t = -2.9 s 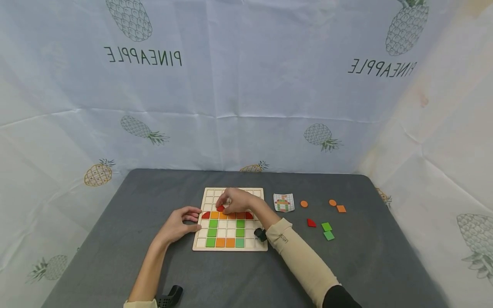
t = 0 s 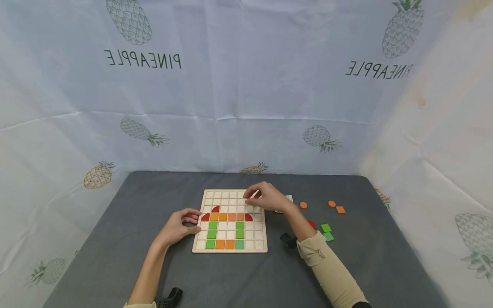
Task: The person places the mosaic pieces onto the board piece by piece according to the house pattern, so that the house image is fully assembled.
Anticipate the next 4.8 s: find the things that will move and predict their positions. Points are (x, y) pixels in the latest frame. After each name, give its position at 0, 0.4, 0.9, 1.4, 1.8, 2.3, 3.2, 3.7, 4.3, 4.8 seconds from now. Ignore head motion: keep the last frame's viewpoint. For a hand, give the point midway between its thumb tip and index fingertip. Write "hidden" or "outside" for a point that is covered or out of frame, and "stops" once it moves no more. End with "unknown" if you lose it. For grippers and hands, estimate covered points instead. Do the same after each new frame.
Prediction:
lime green square tile: (326, 228) (326, 228) (326, 228) (326, 228) (326, 227) (321, 222) (262, 205) (233, 207) (223, 209) (223, 209)
right hand: (245, 202) (272, 211) (309, 227) (328, 231) (327, 232) (321, 225) (261, 209) (230, 210) (222, 213) (225, 213)

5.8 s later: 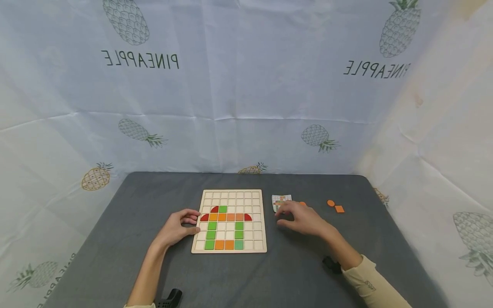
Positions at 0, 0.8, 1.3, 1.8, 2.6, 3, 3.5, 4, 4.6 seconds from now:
mint green square tile: (326, 237) (326, 237) (326, 236) (326, 234) (281, 209) (253, 204) (234, 209) stops
right hand: (278, 224) (321, 241) (325, 242) (325, 240) (279, 214) (251, 209) (231, 213) (230, 213) (242, 210)

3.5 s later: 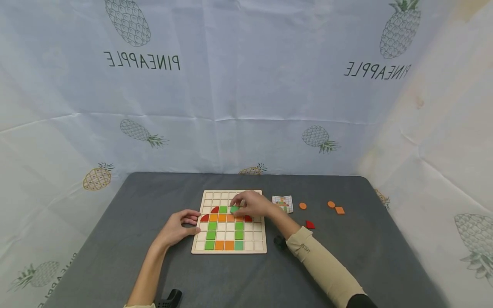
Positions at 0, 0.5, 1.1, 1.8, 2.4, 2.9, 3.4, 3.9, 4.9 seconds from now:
red quarter-circle tile: (310, 225) (310, 225) (310, 225) (310, 225) (310, 225) (310, 224) (309, 223) (294, 212) (245, 207)
right hand: (231, 214) (230, 214) (242, 211) (290, 216) (309, 227) (310, 228) (309, 229) (294, 218) (243, 212)

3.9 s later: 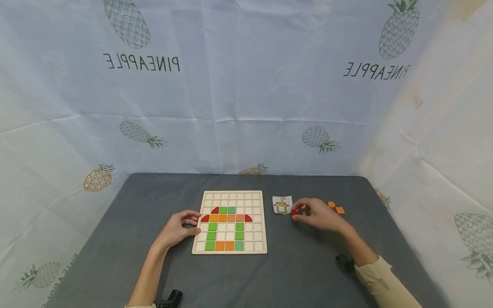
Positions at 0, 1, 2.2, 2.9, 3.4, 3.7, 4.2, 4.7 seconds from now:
red quarter-circle tile: (294, 212) (245, 207) (239, 211) stops
right hand: (294, 218) (243, 212) (244, 214) (282, 203) (314, 204) (330, 209) (341, 215) (340, 214)

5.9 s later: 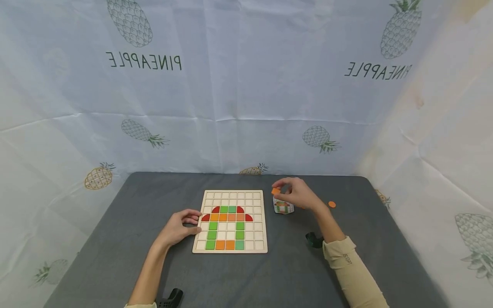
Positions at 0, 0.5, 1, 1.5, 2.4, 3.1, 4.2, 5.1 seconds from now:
orange square tile: (276, 191) (244, 197) (235, 201) stops
orange round tile: (303, 206) (303, 206) (303, 206) (303, 206) hidden hidden (303, 205) (252, 192)
right hand: (273, 194) (241, 200) (231, 203) (231, 205) (263, 196) (298, 203) (301, 208) (249, 194)

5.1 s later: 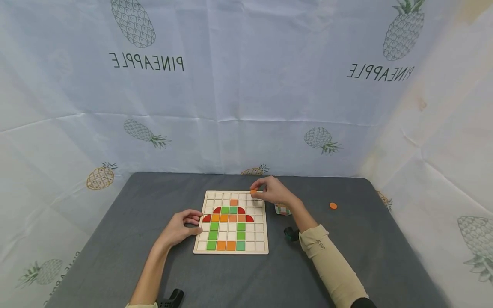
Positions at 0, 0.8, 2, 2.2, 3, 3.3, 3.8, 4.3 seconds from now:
orange round tile: (253, 192) (234, 196) stops
orange round tile: (334, 205) (334, 205) (334, 205) (334, 205) (334, 205) (334, 205) (333, 207) (322, 201)
right hand: (251, 195) (233, 199) (235, 195) (243, 191) (320, 199) (332, 207) (334, 210) (322, 203)

